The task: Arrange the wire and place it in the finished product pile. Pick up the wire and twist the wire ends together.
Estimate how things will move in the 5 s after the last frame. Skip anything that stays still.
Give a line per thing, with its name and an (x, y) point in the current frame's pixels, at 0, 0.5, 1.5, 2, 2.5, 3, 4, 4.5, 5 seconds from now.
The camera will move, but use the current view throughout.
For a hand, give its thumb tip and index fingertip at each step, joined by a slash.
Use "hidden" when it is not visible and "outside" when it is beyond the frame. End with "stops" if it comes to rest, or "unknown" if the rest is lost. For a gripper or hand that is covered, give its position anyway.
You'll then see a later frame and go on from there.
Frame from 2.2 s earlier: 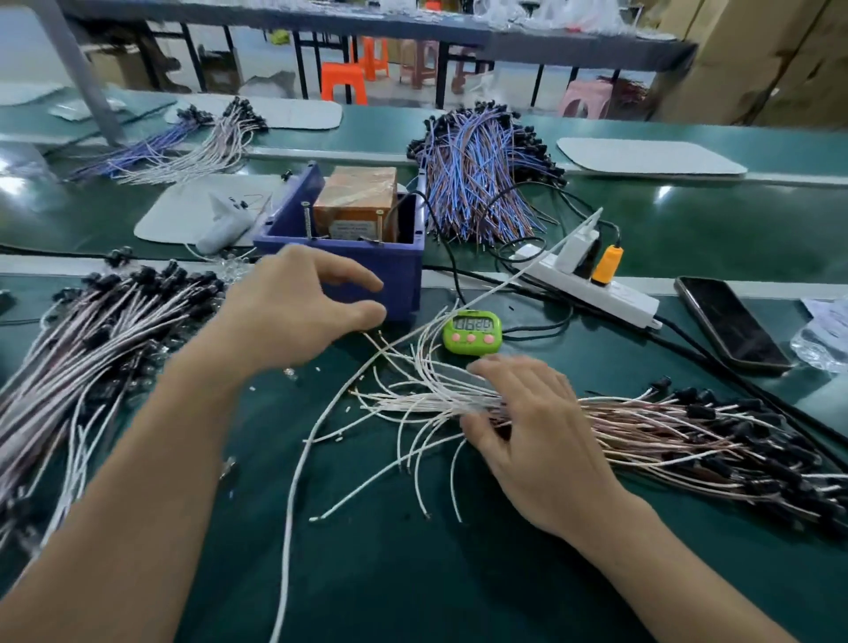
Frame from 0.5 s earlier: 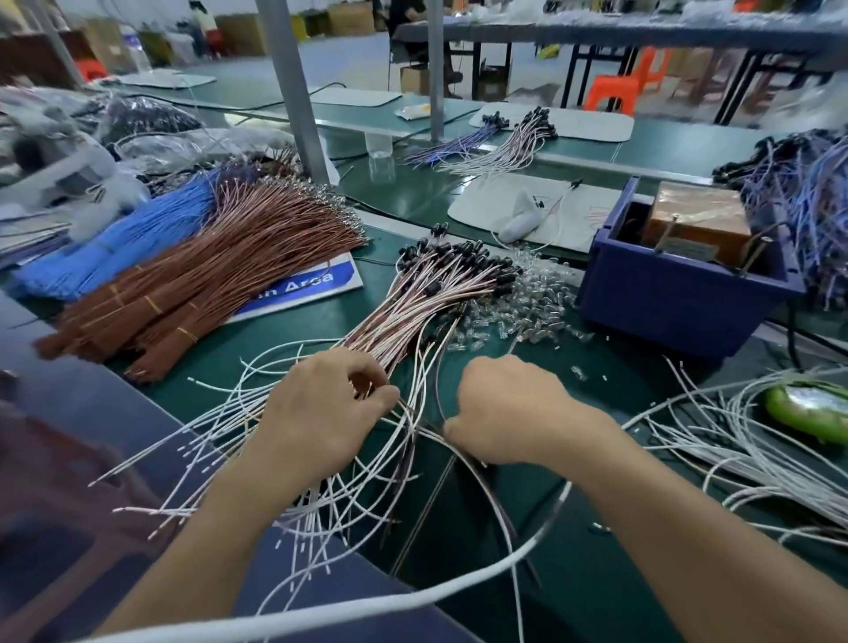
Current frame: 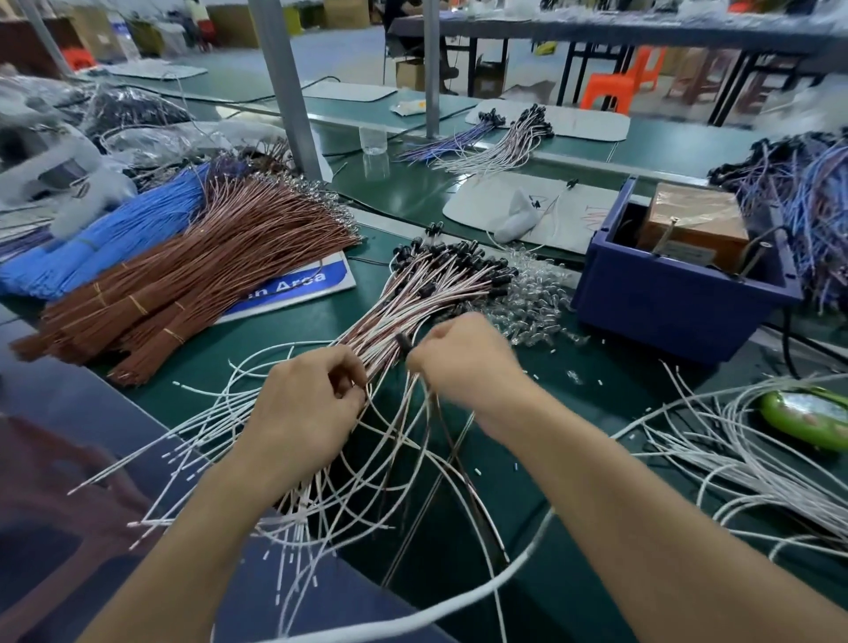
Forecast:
white and brown wire with black socket: (444, 444) (516, 347) (736, 324) (749, 407) (797, 428) (764, 400) (721, 394) (714, 394) (708, 393)
left hand: (361, 388)/(367, 386) (479, 367)/(505, 354) (566, 237)/(593, 219) (676, 403)/(748, 351) (770, 393)/(768, 386) (770, 376)/(774, 382) (704, 376)/(717, 366) (712, 378)/(717, 363) (696, 382)/(705, 372)
right hand: (412, 356)/(416, 366) (680, 215)/(677, 213) outside outside outside (790, 423)/(756, 322) (754, 398)/(730, 393) (732, 403)/(717, 395) (731, 402)/(721, 420)

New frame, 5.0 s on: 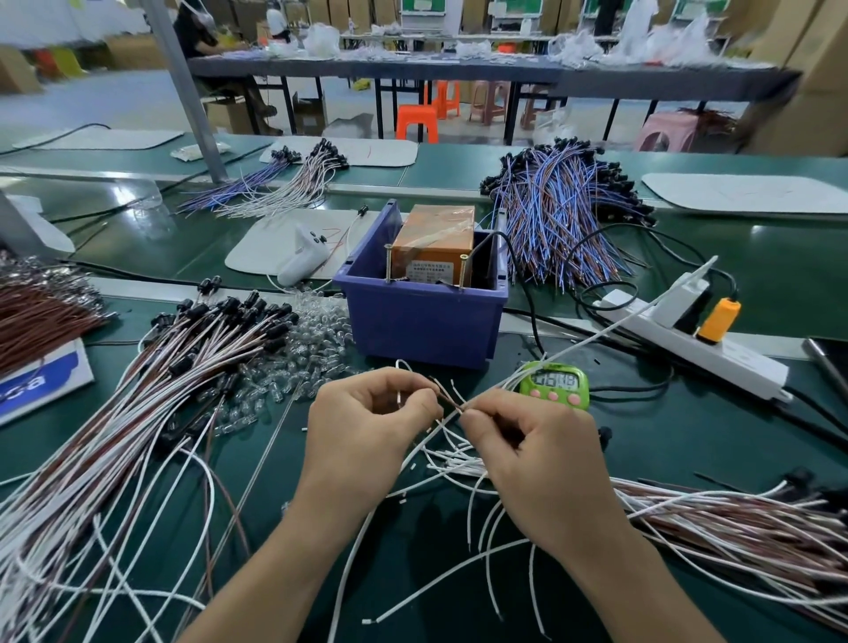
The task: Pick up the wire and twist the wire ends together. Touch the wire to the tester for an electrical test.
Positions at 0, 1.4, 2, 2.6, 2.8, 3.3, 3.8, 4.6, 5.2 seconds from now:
white and brown wire with black socket: (448, 408) (463, 406) (419, 440) (429, 383) (430, 385) (432, 385) (434, 389) (506, 388) (608, 453)
left hand: (435, 400)/(441, 389) (453, 407)/(455, 402) (366, 342)/(378, 349) (361, 300)/(358, 316) (360, 309)/(358, 324) (355, 311)/(354, 330) (357, 312)/(356, 329) (409, 325)/(410, 338) (501, 430)/(498, 433)
right hand: (466, 411)/(465, 431) (471, 407)/(475, 417) (509, 372)/(523, 394) (493, 275)/(497, 299) (497, 282)/(500, 307) (500, 279)/(500, 305) (491, 280)/(497, 306) (628, 384)/(630, 403) (725, 500)/(710, 498)

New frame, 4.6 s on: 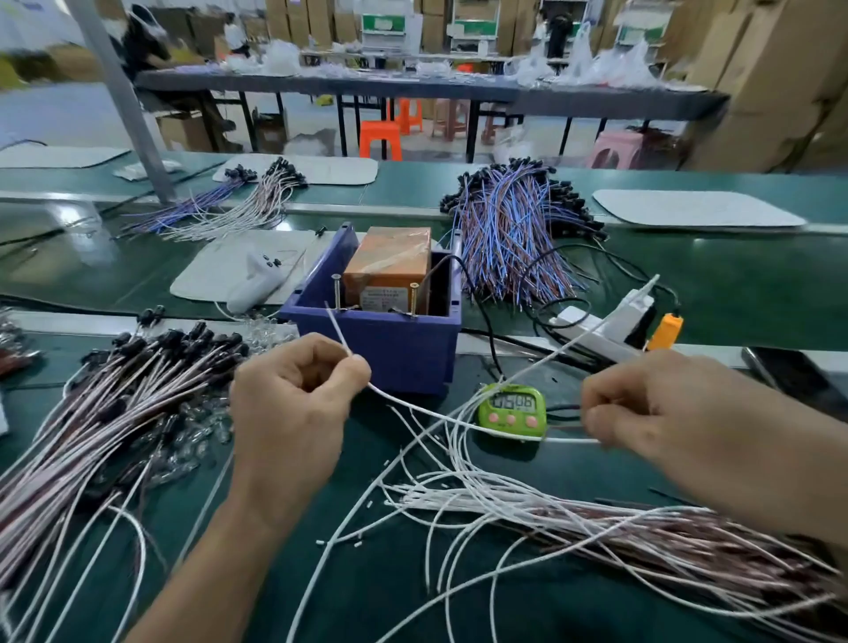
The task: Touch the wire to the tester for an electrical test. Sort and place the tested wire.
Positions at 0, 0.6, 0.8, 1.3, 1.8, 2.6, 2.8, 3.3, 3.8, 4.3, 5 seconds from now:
white and brown wire with black socket: (461, 423) (569, 479) (570, 469) (570, 469) hidden hidden hidden hidden hidden hidden hidden
white and brown wire with black socket: hidden hidden hidden hidden hidden (153, 527) (153, 513) (129, 452) (232, 435) (467, 452) (455, 441)
left hand: (360, 361)/(362, 374) (462, 461)/(459, 465) (497, 501)/(504, 452) (506, 508)/(529, 477) (377, 405)/(387, 387) (96, 540)/(118, 496) (117, 522)/(116, 445) (159, 485)/(141, 442) (108, 466)/(151, 454) (427, 439)/(446, 457) (429, 448)/(437, 429)
right hand: (583, 411)/(585, 432) (682, 519)/(668, 518) (670, 535)/(649, 514) (634, 547)/(632, 494) (485, 517)/(481, 415) (189, 452)/(138, 464) (171, 445)/(149, 468) (176, 379)/(147, 395) (422, 398)/(409, 408) (521, 465)/(487, 450) (473, 441)/(468, 431)

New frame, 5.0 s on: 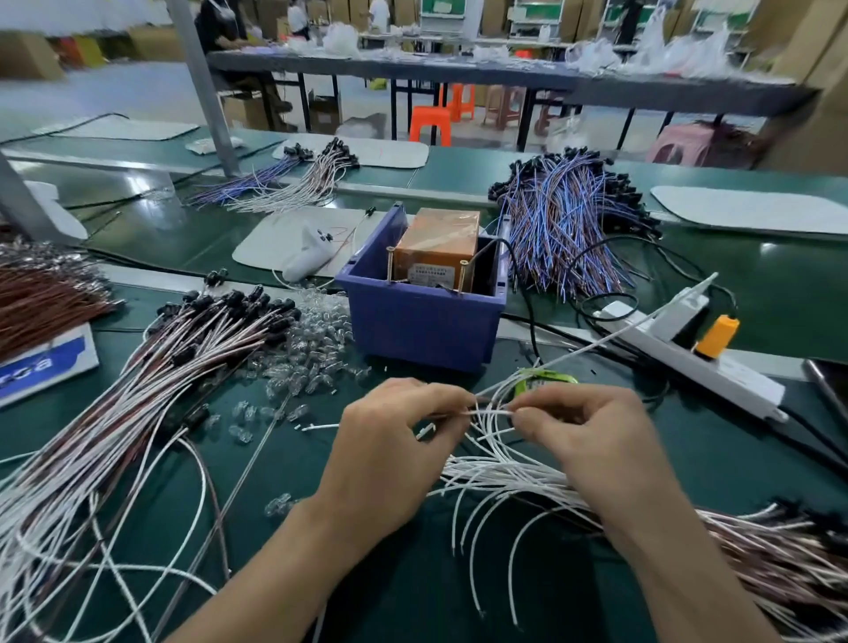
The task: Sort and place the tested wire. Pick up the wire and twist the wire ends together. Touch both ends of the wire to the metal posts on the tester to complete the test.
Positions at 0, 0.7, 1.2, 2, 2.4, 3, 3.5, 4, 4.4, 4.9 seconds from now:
white and brown wire with black socket: (488, 412) (488, 428) (484, 375) (427, 378) (447, 403) (415, 430) (426, 417) stops
left hand: (462, 417)/(472, 400) (491, 428)/(482, 424) (403, 359)/(405, 346) (330, 334)/(323, 317) (412, 362)/(425, 353) (354, 335)/(361, 364) (365, 328)/(365, 365) (366, 332)/(370, 364) (369, 332)/(375, 355) (371, 330)/(377, 350)
right hand: (505, 415)/(502, 404) (503, 414)/(491, 427) (582, 392)/(563, 404) (500, 417)/(488, 411) (494, 421)/(479, 421) (485, 303)/(485, 317) (488, 294)/(488, 300) (469, 285)/(473, 292) stops

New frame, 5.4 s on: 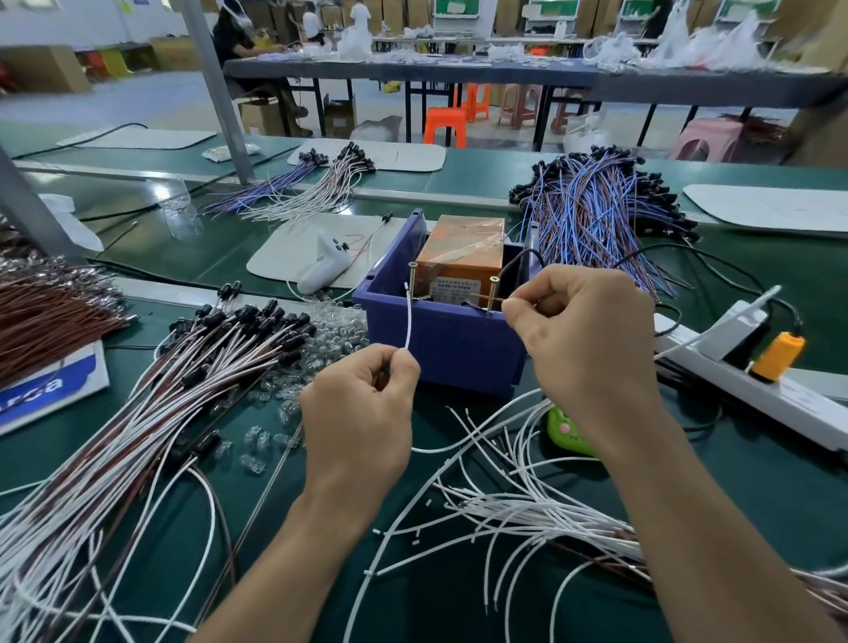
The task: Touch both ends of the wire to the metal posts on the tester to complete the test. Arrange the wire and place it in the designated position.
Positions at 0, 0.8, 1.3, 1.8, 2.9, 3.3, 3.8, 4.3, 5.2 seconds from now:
white and brown wire with black socket: (464, 440) (465, 442) (465, 436) (465, 439) (566, 492) (522, 455) (513, 491) (431, 515) (433, 477)
left hand: (403, 350)/(403, 388) (415, 350)/(422, 378) (411, 346)/(419, 371) (411, 349)/(417, 374) (416, 368)/(419, 351) (381, 324)/(407, 362) (424, 359)/(431, 353) (369, 338)/(383, 343) (370, 330)/(368, 358)
right hand: (503, 297)/(510, 309) (501, 299)/(509, 310) (503, 300)/(509, 313) (505, 301)/(510, 317) (425, 362)/(475, 422) (431, 324)/(462, 386) (411, 365)/(441, 413) (469, 334)/(466, 360) (492, 329)/(505, 345)

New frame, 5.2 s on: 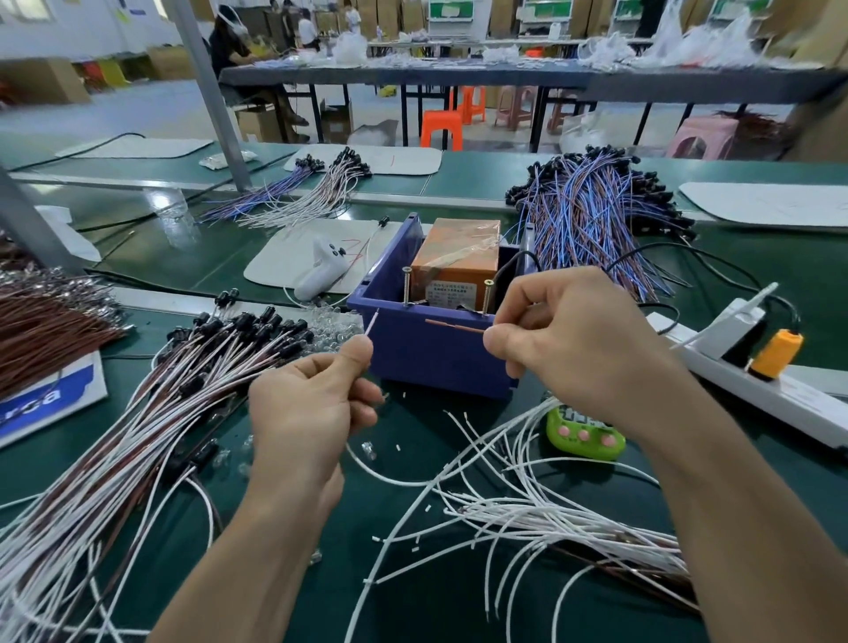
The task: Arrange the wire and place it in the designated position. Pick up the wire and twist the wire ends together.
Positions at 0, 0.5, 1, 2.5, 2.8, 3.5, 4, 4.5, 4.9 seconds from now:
white and brown wire with black socket: (431, 483) (436, 453) (441, 447) (455, 433) (465, 458) (673, 518) (636, 496) (644, 508) hidden
left hand: (365, 336)/(364, 364) (384, 326)/(381, 359) (388, 327)/(384, 360) (396, 321)/(396, 353) (364, 308)/(379, 340) (524, 451)/(535, 454) (528, 478)/(516, 484) (527, 497)/(525, 502) (526, 420)/(515, 417)
right hand: (487, 333)/(500, 348) (500, 320)/(506, 345) (509, 320)/(515, 343) (524, 302)/(529, 322) (539, 345)/(549, 367) outside (745, 555)/(743, 568) (798, 583)/(749, 550) (585, 505)/(557, 467)

